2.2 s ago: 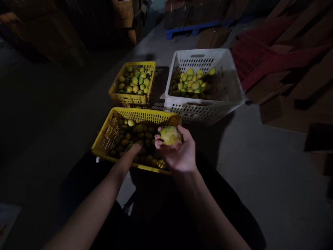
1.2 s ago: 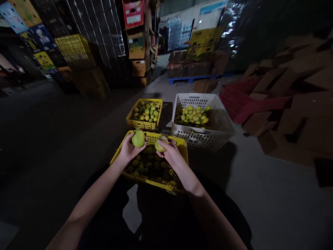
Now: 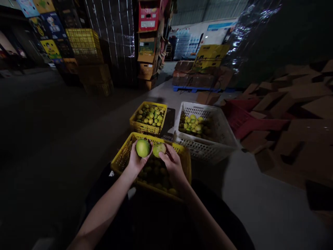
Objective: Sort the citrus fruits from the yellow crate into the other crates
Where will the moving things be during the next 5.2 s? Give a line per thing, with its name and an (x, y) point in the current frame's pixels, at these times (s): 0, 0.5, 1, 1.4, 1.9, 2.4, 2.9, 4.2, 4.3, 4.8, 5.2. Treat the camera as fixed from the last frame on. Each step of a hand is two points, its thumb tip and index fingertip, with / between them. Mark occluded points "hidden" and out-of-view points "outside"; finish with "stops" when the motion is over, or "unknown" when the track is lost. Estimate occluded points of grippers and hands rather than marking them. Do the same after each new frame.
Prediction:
blemished yellow-green citrus: (159, 149) (161, 146) (158, 146) (155, 145) (149, 149) (152, 144) (155, 143) (153, 147) (152, 147) (150, 141) (155, 143)
large green citrus: (143, 148) (151, 154) (157, 156) (170, 148) (166, 152) (172, 149) (172, 147) (169, 150) (169, 149) (173, 147) (173, 146)
left hand: (139, 140)/(144, 138) (147, 147)/(152, 144) unknown
right hand: (160, 152)/(161, 144) (161, 151)/(160, 141) (154, 160)/(159, 146) (165, 153)/(172, 140) (169, 145)/(165, 149) (164, 150)/(172, 143) (174, 145)/(176, 143) (177, 141)/(165, 146) (178, 141)/(165, 146) (165, 149)/(175, 142) (166, 149)/(175, 139)

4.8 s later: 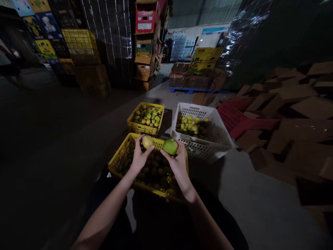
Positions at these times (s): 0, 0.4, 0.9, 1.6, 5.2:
large green citrus: (170, 147) (170, 146) (168, 144) (170, 145) (202, 120)
left hand: (153, 145)/(145, 137) (157, 150)/(149, 137) (147, 142)/(148, 138) (144, 140)/(149, 140) (117, 168)/(118, 166)
right hand: (162, 149)/(172, 141) (163, 149)/(172, 139) (172, 147)/(172, 143) (176, 143)/(171, 141) unknown

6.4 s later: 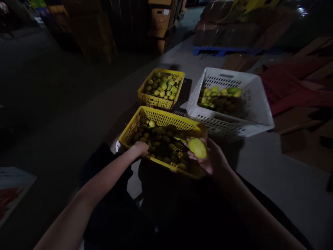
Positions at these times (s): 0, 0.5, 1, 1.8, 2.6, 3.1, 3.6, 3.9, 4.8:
yellow-green citrus: (198, 147) (200, 152) (214, 140) (191, 127) (198, 123) (196, 123) (192, 126) (191, 126) (194, 121)
large yellow citrus: hidden hidden (171, 140) (167, 124) (173, 118) (174, 121) (171, 123) (171, 124) (174, 120)
left hand: (147, 153)/(147, 152) (179, 147)/(180, 146) (175, 142)/(172, 138) (174, 124)/(172, 119) (180, 122)/(176, 116) (181, 132)/(174, 111) (170, 113)/(174, 122) (168, 114)/(173, 122) (179, 130)/(173, 110)
right hand: (201, 136)/(194, 137) (196, 159)/(202, 146) (216, 137)/(216, 135) (190, 127)/(189, 120) (196, 126)/(197, 117) (187, 132)/(198, 117) (199, 122)/(189, 123) (198, 120)/(183, 126) (190, 127)/(199, 114)

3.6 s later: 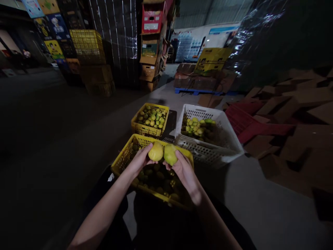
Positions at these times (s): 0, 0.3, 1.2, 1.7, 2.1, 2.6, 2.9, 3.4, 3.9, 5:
yellow-green citrus: (171, 154) (170, 154) (172, 150) (175, 156) (162, 149) (146, 142) (151, 146) (148, 151) stops
large yellow citrus: (156, 151) (156, 152) (157, 149) (149, 155) (149, 160) (161, 156) (169, 150) (166, 155) (171, 158) (166, 159)
left hand: (154, 143)/(158, 150) (153, 144)/(158, 150) (161, 157)/(157, 141) (146, 146)/(154, 145) (148, 147)/(157, 152) (149, 143)/(146, 138) (158, 153)/(149, 140) (145, 143)/(151, 146) (144, 147)/(152, 145) (146, 145)/(152, 144)
right hand: (175, 151)/(169, 152) (175, 149)/(165, 154) (169, 155)/(176, 145) (179, 149)/(174, 148) (150, 164)/(153, 148) (156, 161)/(165, 149) (164, 155)/(175, 145) (170, 148)/(168, 149) (175, 148)/(171, 150) (169, 148)/(166, 151)

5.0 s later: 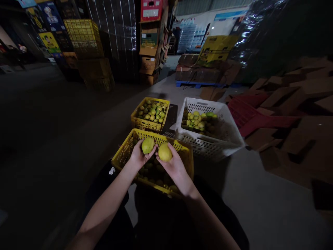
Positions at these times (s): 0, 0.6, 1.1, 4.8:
left hand: (145, 139)/(151, 138) (147, 138)/(152, 137) (145, 138)/(151, 135) (127, 165)/(126, 159)
right hand: (168, 142)/(166, 144) (173, 141)/(167, 144) (173, 147)/(169, 147) (141, 161)/(143, 161)

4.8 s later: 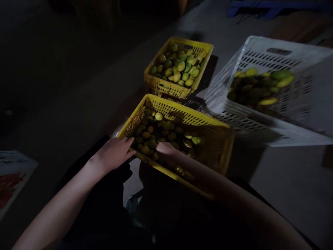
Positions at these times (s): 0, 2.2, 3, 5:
round green citrus: hidden (234, 169) (237, 167) (226, 167)
small yellow-green citrus: hidden hidden (168, 121) (167, 136)
right hand: (154, 142)/(158, 143) (234, 175)/(236, 165) (249, 187)/(235, 153) (246, 155)/(235, 155)

